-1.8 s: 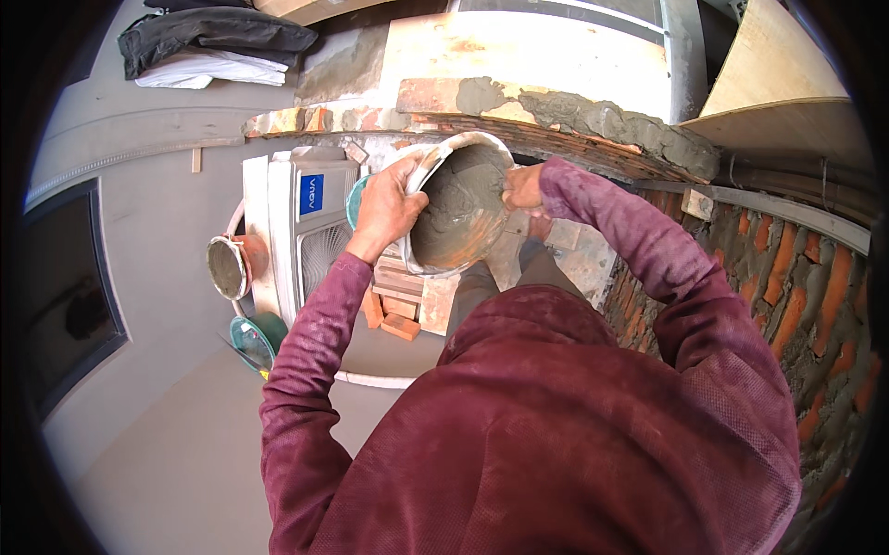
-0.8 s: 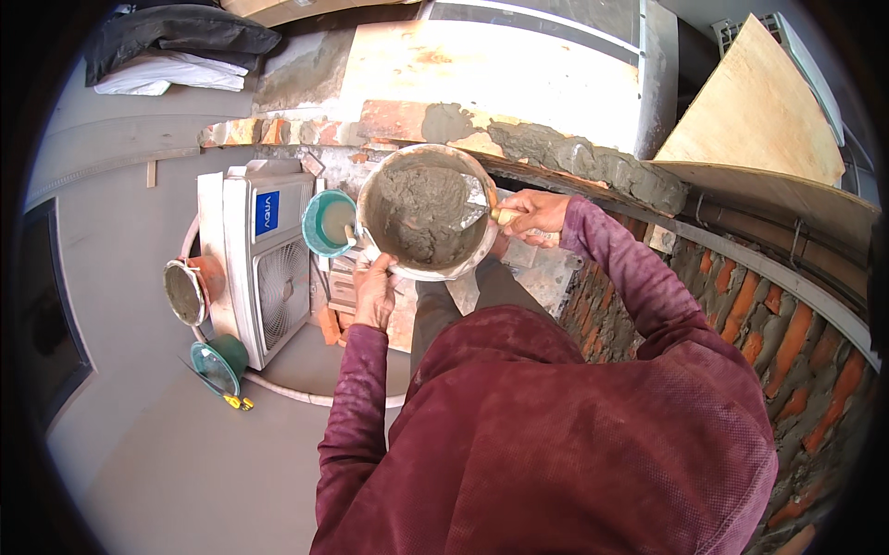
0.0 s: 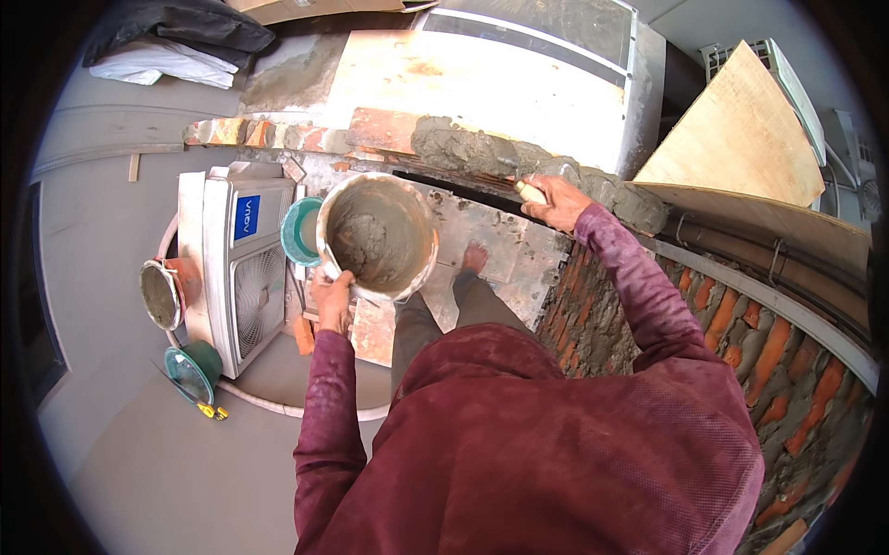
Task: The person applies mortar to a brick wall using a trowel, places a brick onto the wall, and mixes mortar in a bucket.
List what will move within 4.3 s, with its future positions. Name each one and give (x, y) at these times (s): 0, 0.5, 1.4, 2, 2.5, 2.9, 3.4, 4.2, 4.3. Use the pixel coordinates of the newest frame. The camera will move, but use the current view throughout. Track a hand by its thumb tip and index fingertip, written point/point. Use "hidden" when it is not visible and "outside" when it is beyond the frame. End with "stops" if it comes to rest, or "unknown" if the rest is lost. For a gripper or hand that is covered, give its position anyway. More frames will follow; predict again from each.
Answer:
white mortar bucket: (376, 237) (361, 290) (369, 273) (380, 262) (372, 263) (333, 254) (315, 237) (296, 235) (295, 236)
wooden-handled trowel: (506, 178) (505, 173) (518, 191) (583, 217) (607, 231) (643, 243) (632, 188) (460, 174) (469, 173)
left hand: (349, 274)/(341, 267) (336, 334)/(323, 310) (339, 314)/(329, 306) (341, 303)/(332, 294) (332, 302)/(323, 291) (297, 300)/(287, 286) (283, 274)/(274, 266) (263, 273)/(257, 264) (264, 274)/(258, 264)
right hand: (526, 205)/(524, 184) (510, 205)/(516, 214) (521, 221)/(526, 227) (579, 246)/(577, 254) (606, 256)/(600, 266) (631, 282)/(635, 270) (623, 211)/(627, 211) (467, 203)/(472, 193) (476, 202)/(480, 196)

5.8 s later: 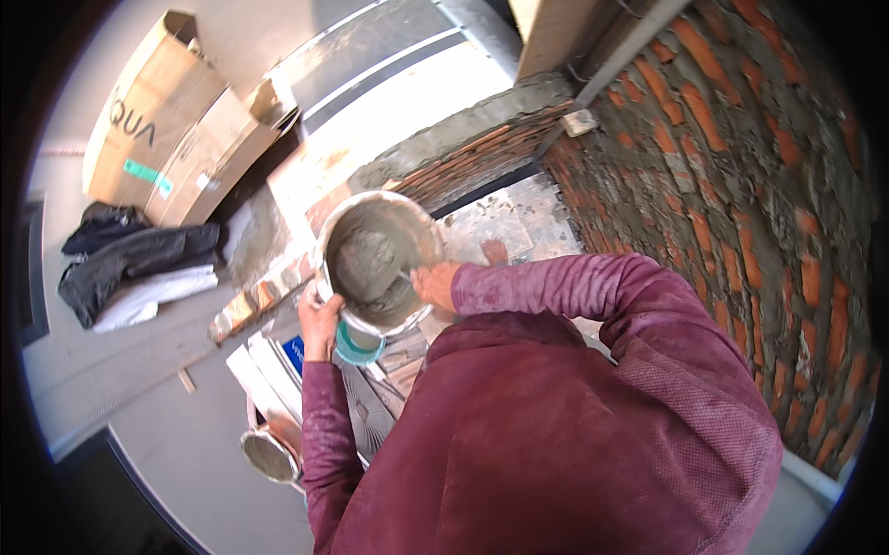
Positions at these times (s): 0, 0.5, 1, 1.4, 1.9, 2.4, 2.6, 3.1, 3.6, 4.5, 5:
white mortar bucket: (379, 262) (412, 259) (446, 229) (464, 202) (447, 198) (386, 244) (378, 274) (383, 291) (401, 247) (356, 279) (352, 294)
wooden-handled trowel: (392, 271) (425, 250) (464, 255) (498, 231) (537, 166) (539, 112) (556, 133) (553, 108) (512, 186) (356, 254) (365, 294)
left hand: (338, 298)/(337, 282) (372, 267)/(376, 236) (393, 259)/(390, 248) (415, 234)/(409, 224) (405, 236)/(398, 221) (359, 294)/(347, 282) (359, 324)/(347, 314) (368, 342)/(355, 334) (368, 294)/(361, 289) (321, 314)/(314, 315) (323, 324)/(316, 321)
right hand: (436, 283)/(422, 266) (458, 276)/(459, 275) (496, 282)/(487, 278) (527, 267)/(512, 259) (549, 204)/(535, 193) (556, 135)/(537, 138) (558, 160)/(555, 169) (557, 120)/(548, 128) (548, 222)/(544, 215) (446, 306)/(402, 259) (436, 315)/(410, 293)

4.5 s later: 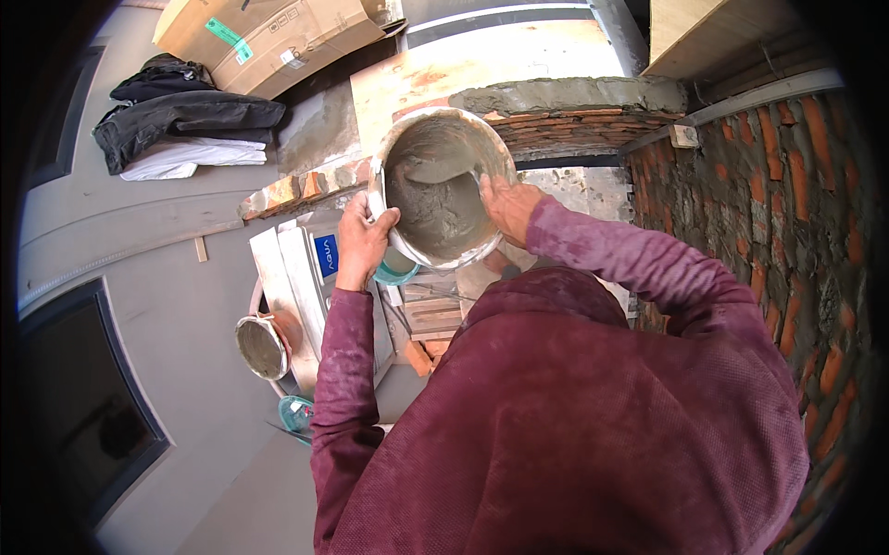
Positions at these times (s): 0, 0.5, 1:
white mortar bucket: (443, 187) (432, 202) (497, 215)
wooden-handled trowel: (450, 164) (440, 207) (496, 215)
left hand: (393, 210)/(383, 209) (390, 221)/(381, 216) (470, 195)/(464, 175)
right hand: (522, 248)/(495, 185) (505, 254)/(486, 223) (526, 245)/(524, 241)

